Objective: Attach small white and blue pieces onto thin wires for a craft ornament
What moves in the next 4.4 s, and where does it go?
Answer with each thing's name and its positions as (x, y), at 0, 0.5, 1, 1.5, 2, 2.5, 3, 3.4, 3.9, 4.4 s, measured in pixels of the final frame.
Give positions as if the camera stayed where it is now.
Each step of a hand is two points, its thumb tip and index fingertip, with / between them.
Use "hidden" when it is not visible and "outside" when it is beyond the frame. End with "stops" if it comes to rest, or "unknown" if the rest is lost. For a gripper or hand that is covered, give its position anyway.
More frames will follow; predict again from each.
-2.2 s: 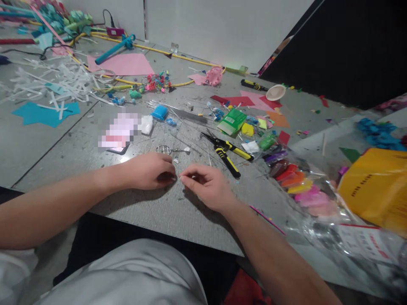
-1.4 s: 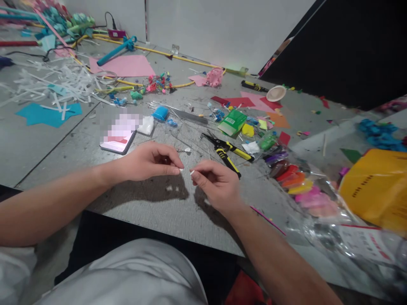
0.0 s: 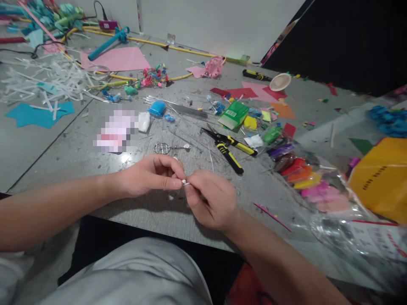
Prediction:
small white clay petal: (184, 181) (184, 182) (182, 187) (182, 193) (182, 196) (180, 196) (177, 191) (176, 188) stops
left hand: (189, 191)/(176, 184) (188, 189)/(178, 186) (185, 201)/(179, 192) (187, 206)/(179, 199) (187, 205)/(184, 206) (184, 209)/(182, 208) (174, 187)/(178, 193) (171, 162)/(174, 161) (177, 160)/(181, 162) (181, 166)/(184, 168)
right hand: (189, 188)/(182, 188) (187, 187)/(186, 189) (184, 192)/(187, 199) (183, 197)/(184, 201) (180, 202)/(184, 203) (177, 207)/(183, 203) (198, 169)/(194, 178) (189, 165)/(192, 172) (188, 161)/(186, 169) (185, 167)/(184, 171)

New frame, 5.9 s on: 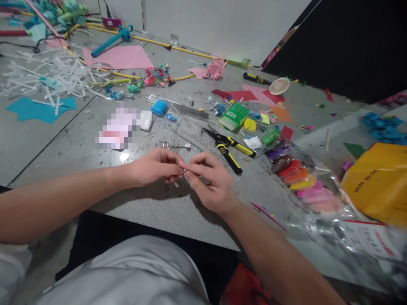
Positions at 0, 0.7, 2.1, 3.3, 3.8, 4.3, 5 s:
small white clay petal: (176, 185) hidden (182, 170) (184, 179) (183, 180) (184, 179) (182, 185)
left hand: (187, 176)/(180, 176) (178, 189)/(175, 187) (187, 171)/(183, 175) (190, 181)/(186, 186) (187, 183)/(187, 187) (188, 188)/(187, 186) (188, 188)/(190, 194)
right hand: (188, 173)/(179, 164) (179, 185)/(182, 176) (191, 187)/(186, 190) (186, 187)/(191, 193) (185, 185)/(191, 194) (186, 184)/(193, 193) (182, 190)/(196, 199)

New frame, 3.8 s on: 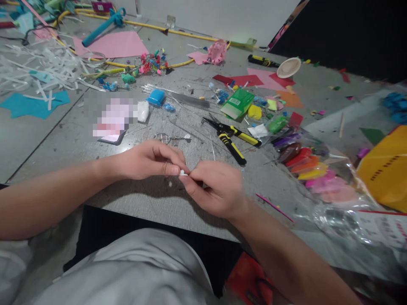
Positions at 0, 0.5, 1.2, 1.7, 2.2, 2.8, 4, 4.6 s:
small white clay petal: (182, 173) (182, 171) (181, 177) (181, 183) (179, 177) (178, 172) stops
left hand: (185, 175)/(187, 180) (186, 180)/(187, 178) (186, 181)/(189, 187) (184, 196)/(194, 196) (172, 171)/(180, 175) (171, 151)/(176, 155) (178, 158)/(178, 161) (173, 150)/(174, 152)
right hand: (184, 178)/(191, 186) (185, 176)/(192, 186) (181, 183)/(196, 191) (176, 189)/(194, 192) (197, 156)/(206, 173) (188, 155)/(193, 164) (201, 149)/(201, 161) (188, 154)/(189, 160)

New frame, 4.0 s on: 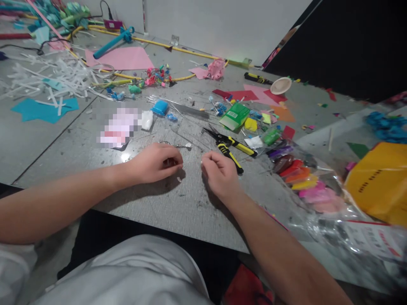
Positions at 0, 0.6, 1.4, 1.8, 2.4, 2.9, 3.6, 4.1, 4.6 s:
left hand: (179, 165)/(179, 168) (174, 157)/(176, 159) (187, 171)/(176, 174) (187, 178)/(182, 178) (181, 181)/(181, 183) (181, 180)/(179, 183) (177, 179)/(177, 187) (177, 174)/(174, 180) (175, 171)/(178, 175)
right hand: (202, 158)/(201, 169) (189, 162)/(190, 167) (187, 171)/(188, 173) (182, 175)/(185, 174) (183, 182)/(178, 177) (183, 179)/(182, 177) (180, 184)/(185, 177) (184, 179)/(178, 171) (191, 170)/(187, 170)

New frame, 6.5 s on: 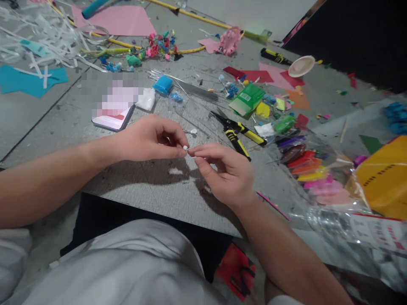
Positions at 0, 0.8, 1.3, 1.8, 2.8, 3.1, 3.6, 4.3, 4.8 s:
small white clay petal: (186, 147) (186, 157) (185, 159) (185, 161) (187, 160) (188, 160) (190, 158) (191, 159) (187, 164)
left hand: (183, 153)/(184, 152) (188, 166)/(185, 162) (184, 167)/(184, 163) (183, 167)/(182, 165) (183, 167)/(186, 167) (184, 165)/(190, 166) (190, 167)/(195, 165) (192, 166)/(194, 166) (195, 167)/(191, 169)
right hand: (198, 160)/(194, 157) (193, 163)/(190, 161) (191, 163)/(188, 161) (191, 164)/(188, 161) (190, 169)/(191, 165) (190, 168)/(192, 165) (191, 168)/(192, 164) (192, 166)/(196, 164) (190, 168)/(194, 168)

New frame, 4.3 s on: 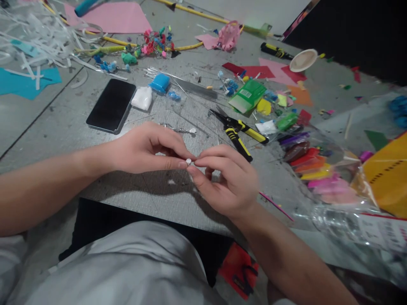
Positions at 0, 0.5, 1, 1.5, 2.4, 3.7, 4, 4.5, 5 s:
small white clay petal: (189, 161) (186, 166) (179, 162) (174, 159) (174, 159) (174, 159) (174, 159) (174, 159) hidden
left hand: (191, 167)/(193, 168) (194, 170)/(190, 170) (168, 164)/(173, 170) (172, 143)/(174, 148) (191, 155)/(187, 161) unknown
right hand: (190, 168)/(195, 166) (188, 170)/(192, 171) (197, 151)/(198, 157) (188, 151)/(191, 156) (193, 158)/(189, 156) (192, 153)/(190, 154) (188, 156)/(190, 157) (195, 151)/(190, 147) (194, 151)/(196, 154)

